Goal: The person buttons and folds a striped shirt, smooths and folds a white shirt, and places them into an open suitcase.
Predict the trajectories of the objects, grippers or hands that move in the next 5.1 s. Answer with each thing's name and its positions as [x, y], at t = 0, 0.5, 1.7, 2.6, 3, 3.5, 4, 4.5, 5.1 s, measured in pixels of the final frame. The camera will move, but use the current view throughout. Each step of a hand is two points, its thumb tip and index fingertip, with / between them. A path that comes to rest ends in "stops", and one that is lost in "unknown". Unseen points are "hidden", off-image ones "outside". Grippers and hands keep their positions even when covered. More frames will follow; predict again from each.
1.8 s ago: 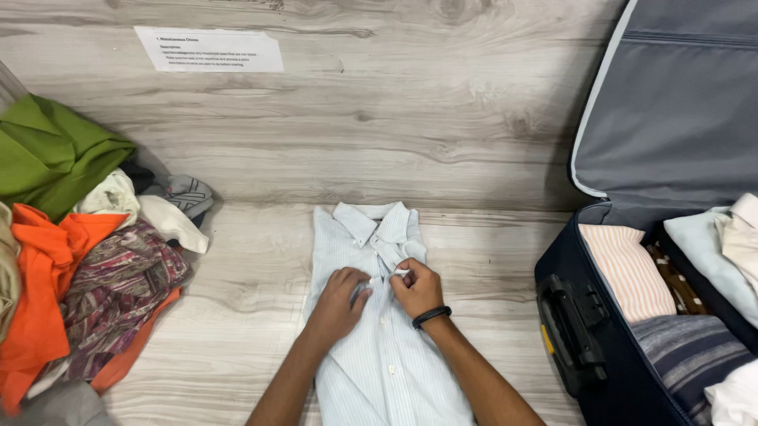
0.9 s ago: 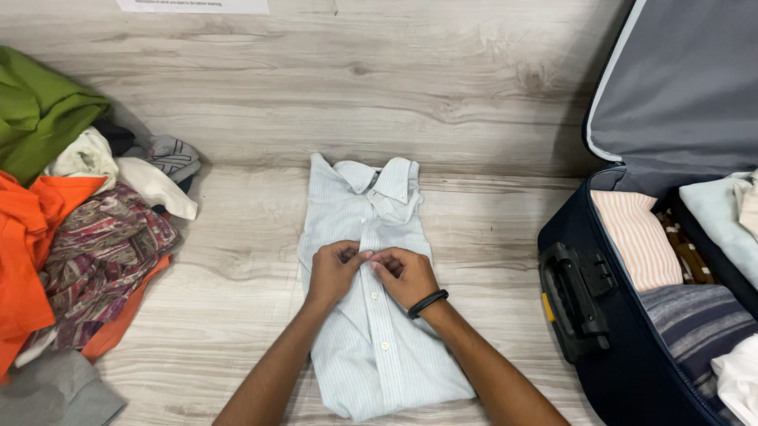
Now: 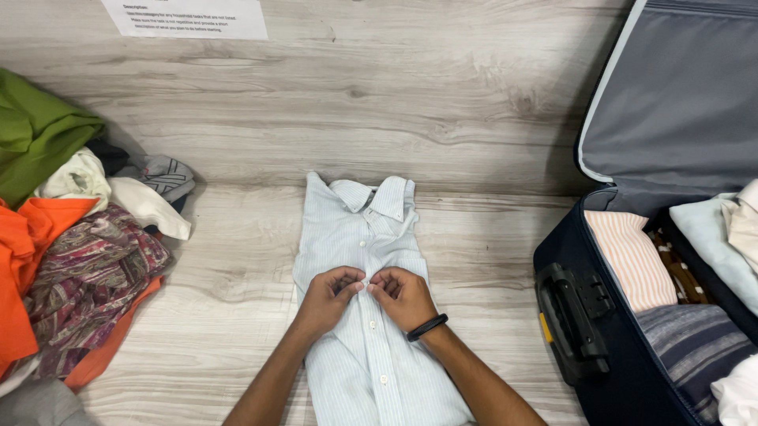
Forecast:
left hand: [362, 285]/[365, 278] [363, 288]/[368, 282] [365, 290]/[366, 281] [375, 313]/[359, 296] [355, 297]/[351, 296] [357, 306]/[353, 296] [360, 310]/[352, 300] [360, 312]/[353, 303] [357, 312]/[349, 307]
right hand: [370, 289]/[373, 283] [369, 294]/[374, 292] [373, 287]/[375, 288] [374, 283]/[377, 279] [366, 292]/[373, 280] [363, 309]/[368, 306] [367, 309]/[371, 306] [366, 310]/[370, 307] [363, 317]/[362, 311]

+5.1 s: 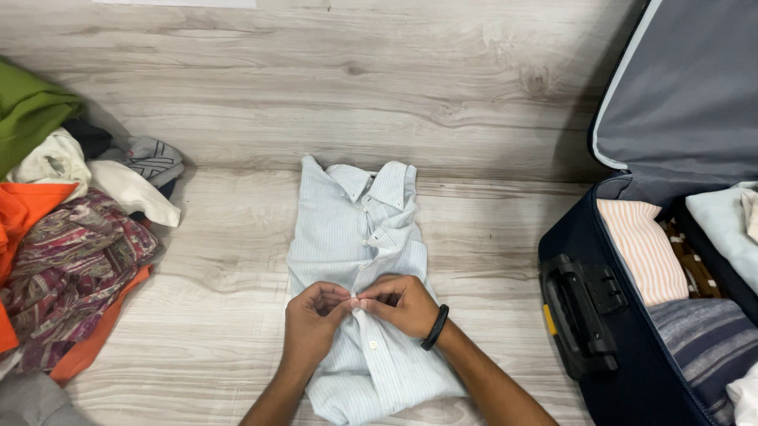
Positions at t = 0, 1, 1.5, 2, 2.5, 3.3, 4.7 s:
light blue striped button-up shirt: [364, 288] [360, 271] [360, 268] [361, 268] [360, 270] [362, 268] [378, 321]
left hand: [355, 301]/[347, 296] [363, 299]/[364, 296] [360, 301]/[360, 294] [363, 305]/[363, 298] [349, 297]/[350, 291] [375, 328]/[375, 303] [359, 299]/[359, 291]
right hand: [362, 307]/[360, 300] [370, 305]/[373, 300] [369, 296]/[374, 293] [371, 294]/[375, 294] [364, 310]/[355, 296] [400, 352]/[389, 298] [393, 318]/[396, 312]

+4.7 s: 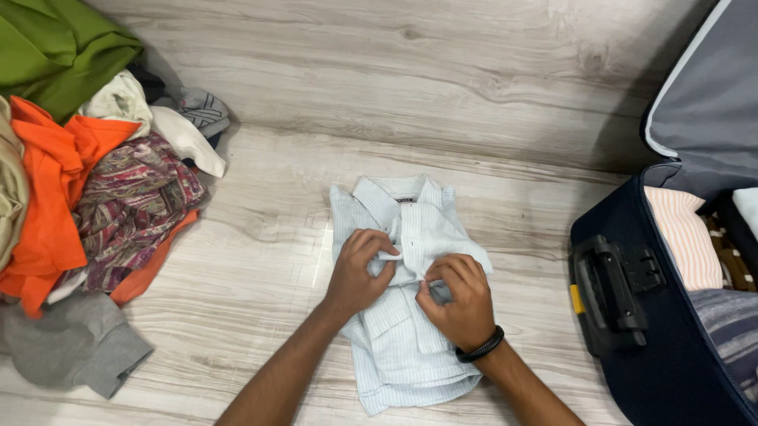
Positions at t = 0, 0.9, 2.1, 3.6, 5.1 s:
light blue striped button-up shirt: [409, 286] [407, 288] [402, 294] [394, 257] [383, 276]
left hand: [390, 265]/[391, 256] [401, 287]/[397, 279] [270, 273]/[240, 272] [257, 151]/[247, 140] [206, 327]/[229, 291]
right hand: [424, 284]/[428, 278] [421, 312]/[424, 280] [497, 340]/[481, 325] [544, 159]/[550, 144] [520, 326]/[497, 297]

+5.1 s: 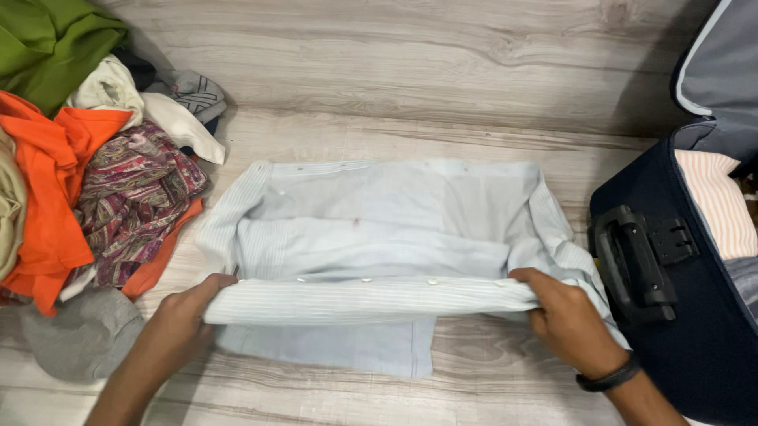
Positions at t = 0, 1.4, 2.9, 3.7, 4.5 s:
light blue striped button-up shirt: [391, 260] [377, 235] [384, 247] [375, 274] [363, 278]
left hand: [213, 320]/[234, 283] [271, 301]/[289, 259] [311, 256]/[302, 218] [278, 247]/[240, 202] [303, 236]/[301, 201]
right hand: [536, 305]/[511, 276] [380, 258]/[380, 258] [460, 330]/[438, 321] [468, 285]/[452, 260] [581, 228]/[583, 210]

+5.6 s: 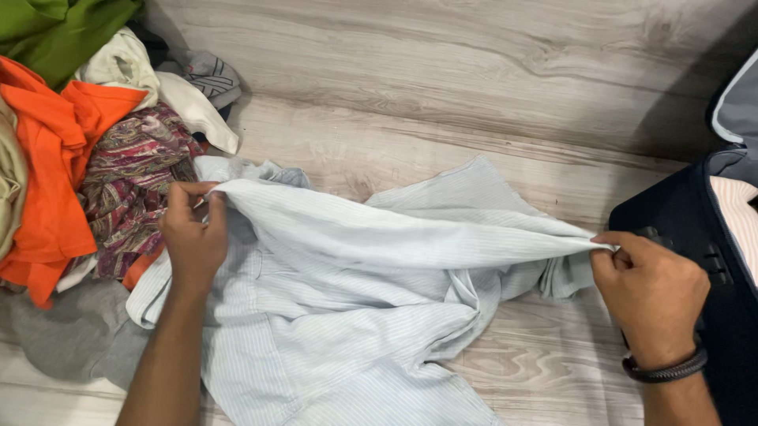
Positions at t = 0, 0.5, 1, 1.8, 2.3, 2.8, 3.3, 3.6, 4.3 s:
light blue striped button-up shirt: [361, 284] [369, 270] [369, 274] [400, 288] [410, 291] [408, 284] [424, 276] [427, 268] [411, 267]
left hand: [217, 192]/[210, 190] [218, 195]/[193, 177] [338, 277]/[330, 228] [333, 281]/[340, 231] [345, 270]/[344, 196] [344, 333]/[331, 252] [349, 359]/[358, 280] [341, 232]/[333, 190] [313, 286]/[310, 235]
right hand: [608, 245]/[608, 242] [507, 135]/[513, 75] [521, 262]/[513, 240] [458, 377]/[454, 359] [486, 304]/[481, 289] [504, 257]/[518, 222] [423, 242]/[428, 199] [409, 278]/[413, 234] [486, 273]/[505, 232]

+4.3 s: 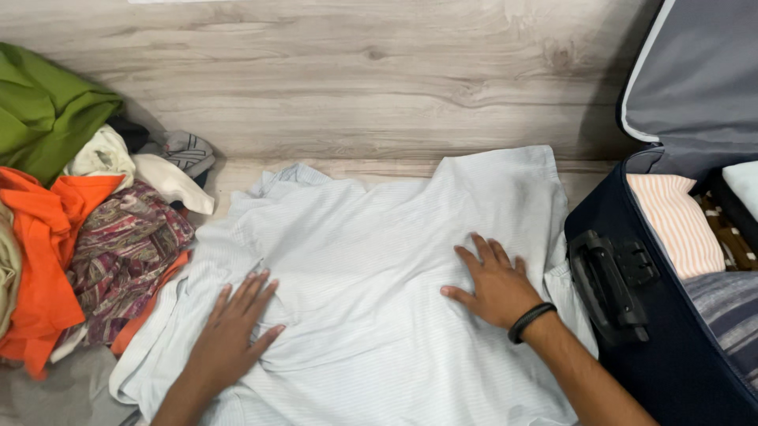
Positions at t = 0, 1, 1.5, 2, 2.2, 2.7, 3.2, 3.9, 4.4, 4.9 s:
light blue striped button-up shirt: [373, 296] [392, 289] [398, 283] [416, 282] [442, 284] [446, 271] [530, 229] [411, 315] outside outside
left hand: [283, 326]/[276, 277] [349, 299]/[345, 271] [294, 300]/[294, 284] [409, 338]/[399, 232] [426, 294]/[424, 239] [460, 322]/[414, 205] [456, 378]/[490, 235] [391, 334]/[398, 262] outside [33, 220]/outside
right hand: [444, 292]/[461, 250] [409, 330]/[401, 300] [428, 303]/[433, 259] [449, 290]/[427, 255] [468, 278]/[461, 229] [429, 305]/[430, 251] [501, 234]/[492, 205] [412, 339]/[422, 302] outside [103, 280]/[19, 230]

